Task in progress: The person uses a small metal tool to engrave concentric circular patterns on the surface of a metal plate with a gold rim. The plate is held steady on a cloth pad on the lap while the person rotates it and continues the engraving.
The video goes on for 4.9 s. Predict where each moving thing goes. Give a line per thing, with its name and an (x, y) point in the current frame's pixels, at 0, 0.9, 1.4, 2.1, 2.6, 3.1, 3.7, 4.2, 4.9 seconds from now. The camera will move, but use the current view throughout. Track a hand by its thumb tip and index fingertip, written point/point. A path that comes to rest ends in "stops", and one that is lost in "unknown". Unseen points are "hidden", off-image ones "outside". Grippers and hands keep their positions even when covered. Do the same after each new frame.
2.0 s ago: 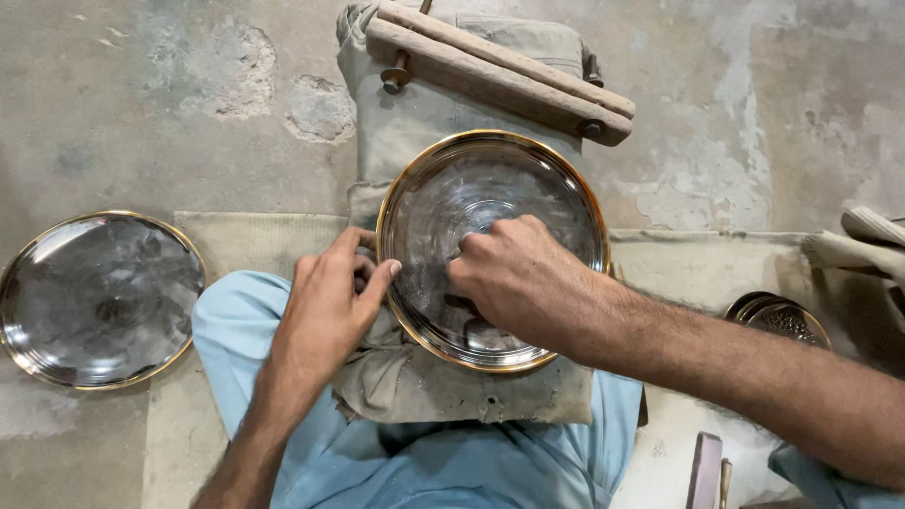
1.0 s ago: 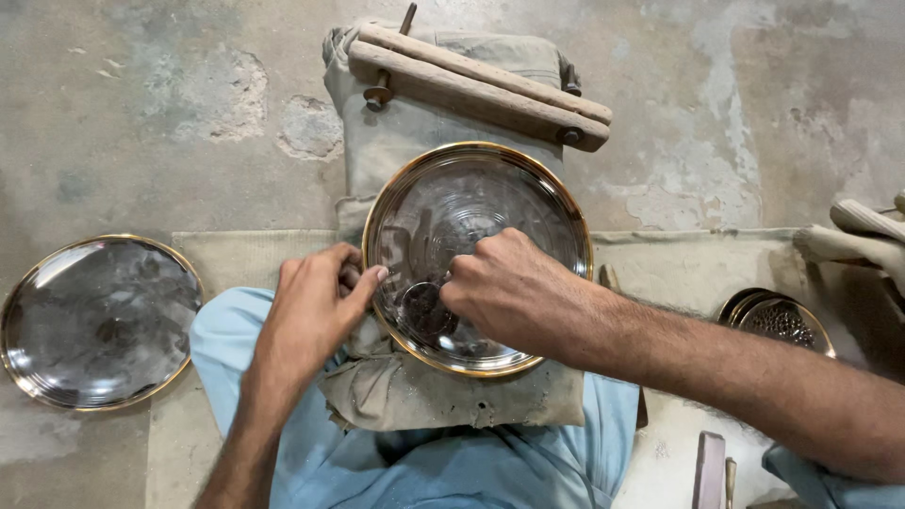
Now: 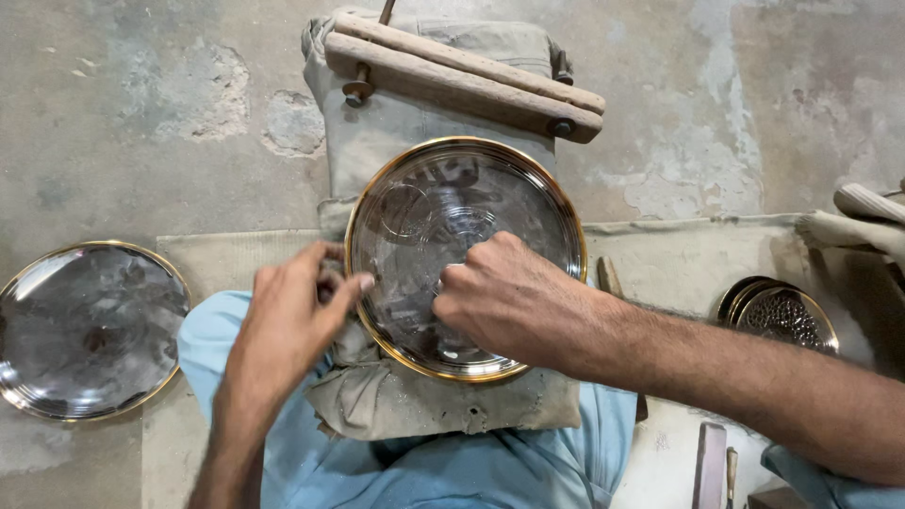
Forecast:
left hand: (363, 262)/(347, 248) (382, 185)/(372, 166) (387, 172)/(381, 162) (396, 154)/(388, 136) (414, 228)/(419, 196) (435, 230)/(445, 175) stops
right hand: (464, 309)/(488, 308) (470, 311)/(487, 308) (465, 317)/(487, 311) (458, 305)/(495, 299) (497, 230)/(465, 225) (495, 207)/(490, 213) (500, 218)/(489, 216) (501, 213)/(491, 218) (496, 209)/(481, 218)

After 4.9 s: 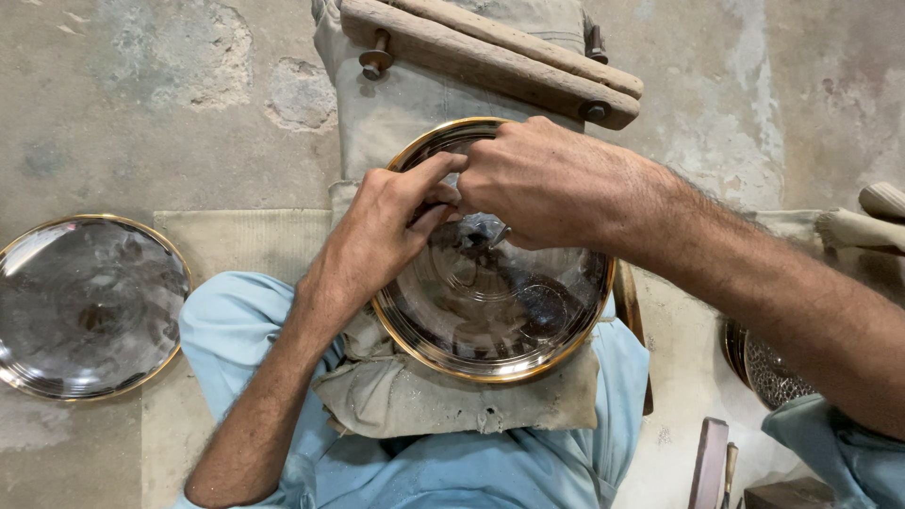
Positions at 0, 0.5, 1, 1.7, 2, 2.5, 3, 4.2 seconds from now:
gold-rimmed metal plate: (491, 250) (484, 249) (489, 243) (491, 237) (482, 235) (476, 234) (473, 236) (470, 247)
left hand: (451, 211)/(466, 157) (432, 198)/(443, 158) (391, 250)/(375, 225) (379, 232)/(369, 213) (391, 169)/(380, 158) (391, 162)/(382, 152) (392, 150)/(383, 146) (374, 214)/(364, 197)
right hand: (515, 189)/(499, 199) (504, 200)/(506, 204) (476, 217)/(488, 221) (465, 261)/(481, 260) (473, 263)/(483, 267) (477, 276)/(485, 273) (470, 281)/(488, 279) (460, 282)/(483, 282)

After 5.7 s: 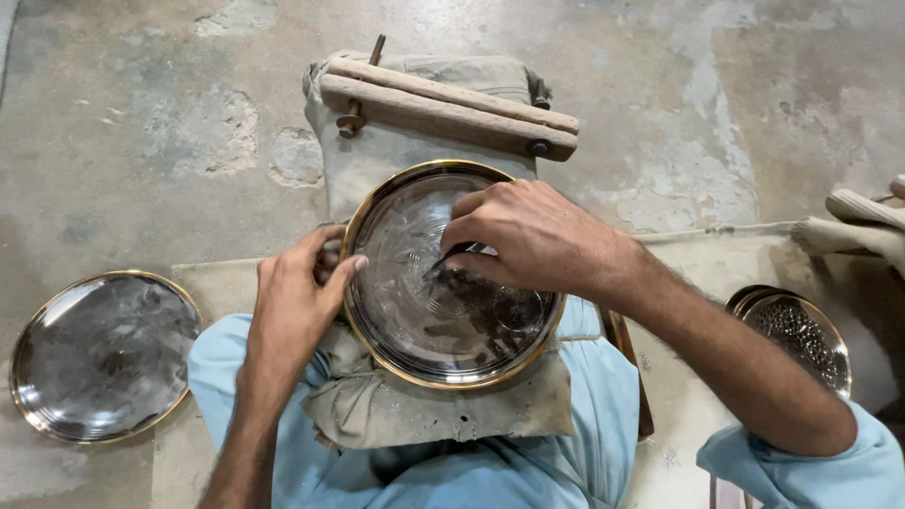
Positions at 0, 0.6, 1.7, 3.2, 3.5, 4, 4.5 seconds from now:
dark metal divider compass: (455, 252) (460, 208) (600, 241) (498, 257) stops
left hand: (361, 260)/(347, 228) (376, 224)/(365, 191) (496, 318)/(475, 240) (477, 323)/(468, 259) (477, 328)/(468, 263) (479, 333)/(462, 263) (477, 337)/(459, 265)
right hand: (458, 266)/(452, 250) (417, 197)/(433, 172) (600, 201)/(590, 229) (480, 253)/(499, 288) (482, 258)/(500, 295) (478, 262)/(501, 296) (477, 267)/(500, 299)

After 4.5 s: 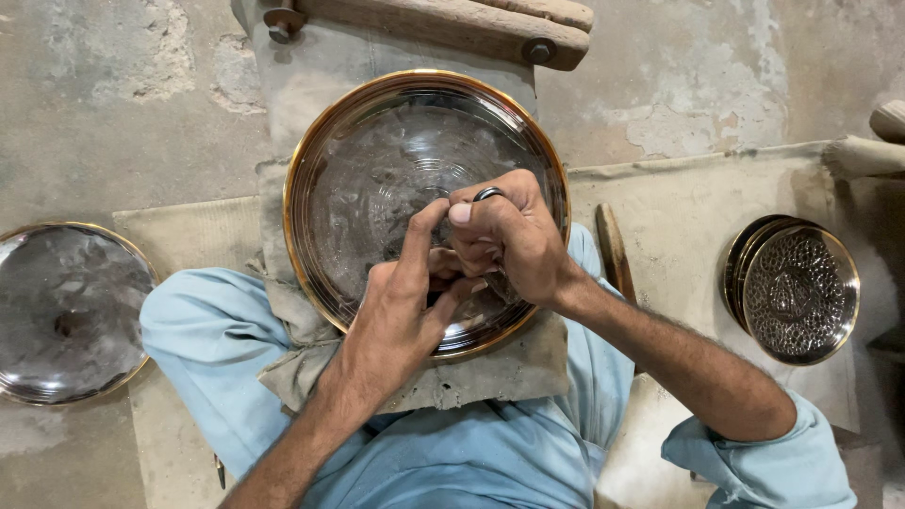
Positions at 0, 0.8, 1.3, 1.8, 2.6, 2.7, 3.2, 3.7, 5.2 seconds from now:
gold-rimmed metal plate: (427, 213) (426, 211) (425, 212) (430, 209) (469, 208) (474, 208) (478, 201) (465, 198) (456, 177)
dark metal divider compass: (489, 201) (484, 204) (482, 208) (474, 229) (690, 140) (689, 120) outside outside (765, 48)
wooden clamp with bolts: (427, 16) (427, 16) (427, 16) (427, 16) (427, 16) (427, 16) outside (478, 70) (615, 97)
left hand: (469, 287)/(447, 202) (466, 285)/(445, 200) (466, 288)/(445, 202) (467, 284)/(445, 196) (314, 112)/(311, 95) (345, 112)/(343, 110) (351, 124)/(347, 119) (342, 107)/(348, 101) (304, 162)/(272, 119)
right hand: (468, 209)/(496, 249) (467, 217)/(477, 259) (463, 222)/(488, 261) (455, 253)/(485, 273) (739, 170)/(684, 148) (736, 127)/(660, 142) (495, 5)/outside (560, 80)/outside (707, 99)/(748, 59)

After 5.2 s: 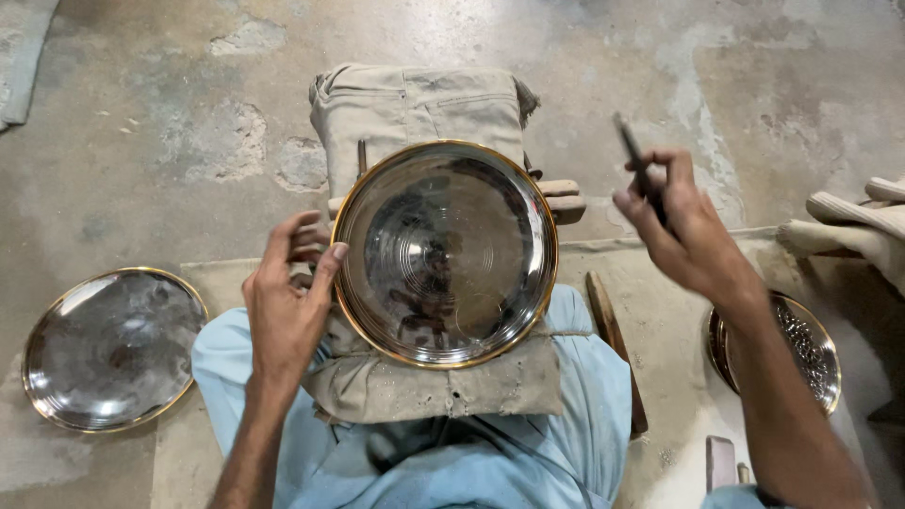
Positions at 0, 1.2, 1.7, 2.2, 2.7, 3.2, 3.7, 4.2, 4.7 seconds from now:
gold-rimmed metal plate: (445, 253) (432, 229) (432, 230) (428, 229) (433, 227) stops
dark metal divider compass: (641, 170) outside stops
left hand: (334, 246)/(315, 217) (444, 314)/(447, 288) (444, 319)/(448, 290) (413, 305)/(420, 266) (429, 315)/(434, 283) (429, 317)/(430, 298) (425, 306)/(441, 290) (411, 304)/(419, 279) (418, 312)/(423, 290)
right hand: (614, 201)/(635, 178) (473, 311)/(450, 289) (474, 314)/(449, 294) (485, 309)/(456, 294) (469, 314)/(435, 285) (459, 312)/(435, 290) (448, 321)/(443, 305) stops

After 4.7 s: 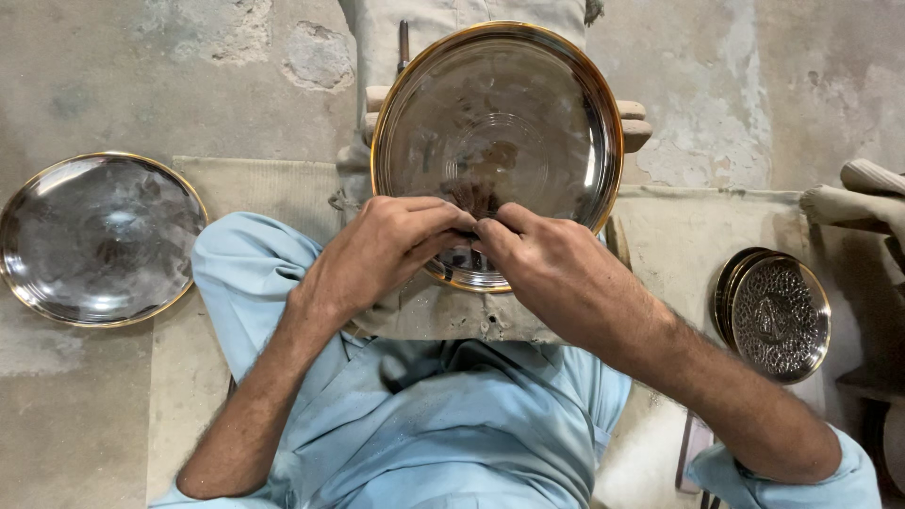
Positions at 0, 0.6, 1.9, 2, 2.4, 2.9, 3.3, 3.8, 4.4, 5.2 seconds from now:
left hand: (460, 246)/(468, 222) (444, 233)/(453, 227) (446, 231)/(466, 222) (443, 232)/(453, 228) (433, 236)/(445, 231) (442, 239)/(436, 224) (437, 237)/(422, 234) (429, 235)/(421, 238) (410, 243)/(415, 222) (393, 144)/(394, 126)
right hand: (497, 257)/(499, 241) (481, 247)/(452, 225) (474, 245)/(447, 223) (484, 247)/(452, 223) (486, 271)/(456, 247) (471, 222)/(441, 198) (476, 219)/(417, 195) (442, 235)/(417, 196) (401, 230)/(435, 211) (468, 287)/(474, 260)

